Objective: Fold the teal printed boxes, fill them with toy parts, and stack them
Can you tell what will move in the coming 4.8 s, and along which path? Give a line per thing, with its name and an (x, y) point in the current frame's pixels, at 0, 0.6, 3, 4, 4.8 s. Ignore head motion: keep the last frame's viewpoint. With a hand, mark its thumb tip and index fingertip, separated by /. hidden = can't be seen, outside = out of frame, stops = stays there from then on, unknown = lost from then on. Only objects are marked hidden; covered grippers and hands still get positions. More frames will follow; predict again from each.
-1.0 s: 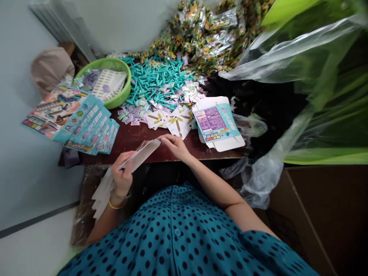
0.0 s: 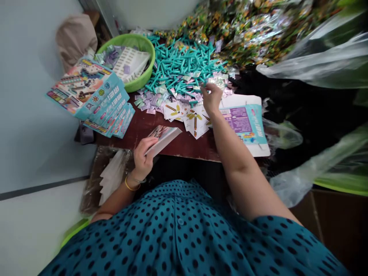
teal printed box: (163, 140) (153, 132) stops
teal plastic tool: (202, 87) (153, 150) (163, 132) (161, 144) hidden
clear bag of colorful toy parts: hidden hidden (257, 29) (206, 126) (157, 153)
left hand: (154, 148)/(159, 142) (158, 134)/(161, 133) (169, 128)/(167, 123) (158, 124)/(170, 128) (154, 138)/(157, 134)
right hand: (203, 84)/(200, 85) (172, 122)/(167, 115) (257, 31)/(255, 25) (197, 136)/(208, 119) (180, 140)/(178, 137)

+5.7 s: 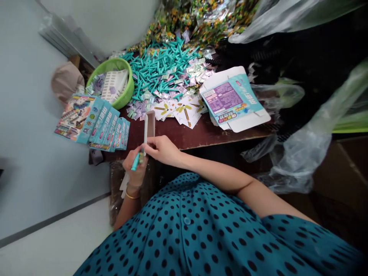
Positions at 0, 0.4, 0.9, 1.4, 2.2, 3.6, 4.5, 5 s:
teal printed box: (149, 132) (151, 135) (157, 132) (147, 131) (150, 131) stops
teal plastic tool: (136, 162) (139, 164) (142, 162) (146, 152) (148, 144) (166, 146) (164, 135) (163, 142)
clear bag of colorful toy parts: (141, 158) (144, 160) hidden hidden (163, 149) (180, 140) (173, 138) (169, 151)
left hand: (145, 152)/(141, 147) (149, 155)/(147, 154) (154, 153)/(152, 151) (153, 149)/(153, 144) (152, 136)/(158, 138) (171, 147)/(169, 137) (171, 137)/(177, 134) (163, 140)/(167, 137)
right hand: (142, 145)/(151, 152) (145, 151)/(152, 158) (149, 151)/(154, 155) (187, 122)/(187, 112) (168, 153)/(165, 140) (182, 139)/(179, 140) (175, 152)/(170, 144) (173, 146)/(169, 141)

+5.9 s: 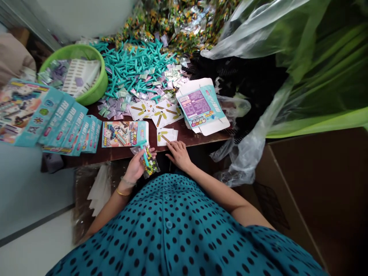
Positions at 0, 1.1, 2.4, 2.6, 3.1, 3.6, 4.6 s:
teal printed box: (124, 133) (124, 133) (127, 139) (128, 139) (127, 140) (127, 142) (114, 142)
teal plastic tool: (144, 154) (142, 154) (169, 137) (167, 139) (142, 138) (144, 144) hidden
clear bag of colorful toy parts: (149, 163) (148, 162) (165, 149) (164, 151) (145, 153) (148, 155) hidden
small purple sachet: hidden hidden (164, 141) (163, 143) (138, 144) hidden hidden
white sticker card with yellow and black print: (167, 137) (164, 123) stops
right hand: (167, 154)/(166, 143) (160, 140)/(159, 136) (169, 147)/(167, 138) (167, 150)/(165, 141) (145, 150)/(143, 141) (142, 151)/(144, 146) (160, 147)/(160, 135)

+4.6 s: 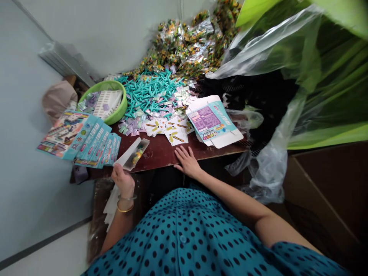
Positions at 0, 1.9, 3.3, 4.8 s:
teal printed box: (132, 155) (154, 159) (163, 149) (168, 151)
white sticker card with yellow and black print: (177, 136) (174, 148) hidden hidden
left hand: (116, 164)/(125, 160) (132, 163)/(142, 161) (154, 146)/(155, 142) (162, 164)/(157, 157)
right hand: (174, 160)/(173, 148) (186, 145)/(184, 143) (169, 139)/(161, 134) (176, 154)/(172, 140)

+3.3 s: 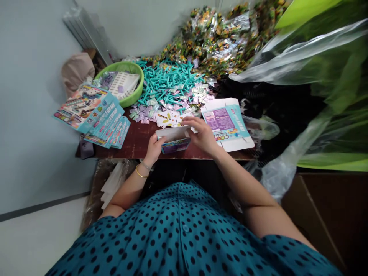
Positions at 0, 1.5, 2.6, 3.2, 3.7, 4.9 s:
teal printed box: (174, 140) (179, 144) (72, 95) stops
teal printed box: (227, 124) (227, 124) (227, 124) (233, 120) (285, 113) (177, 160)
left hand: (166, 135)/(167, 132) (169, 154)/(165, 147) (186, 170)/(190, 158) (190, 170)/(193, 163) (184, 156)/(184, 151) (168, 144)/(157, 132)
right hand: (184, 131)/(176, 124) (188, 147)/(189, 132) (217, 138)/(217, 131) (213, 141)/(216, 131) (288, 137)/(279, 131) (188, 161)/(189, 149)

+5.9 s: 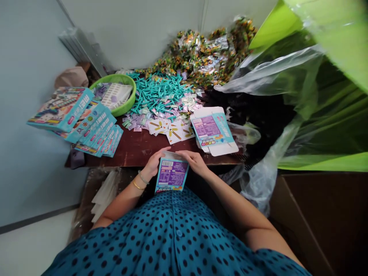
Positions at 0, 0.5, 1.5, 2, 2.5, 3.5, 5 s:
teal printed box: (172, 173) (173, 174) (167, 173) (158, 149) (155, 153) (138, 147) (138, 149)
left hand: (166, 156)/(171, 149) (164, 158)/(169, 155) (160, 161)/(162, 162) (126, 147)/(128, 142) (151, 160)/(150, 151) (130, 150)/(134, 150) (141, 159)/(143, 153)
right hand: (182, 154)/(176, 153) (182, 159)/(175, 157) (177, 166)/(174, 161) (164, 167)/(161, 152) (171, 157)/(176, 147) (171, 159)/(167, 154) (164, 148)/(166, 138)

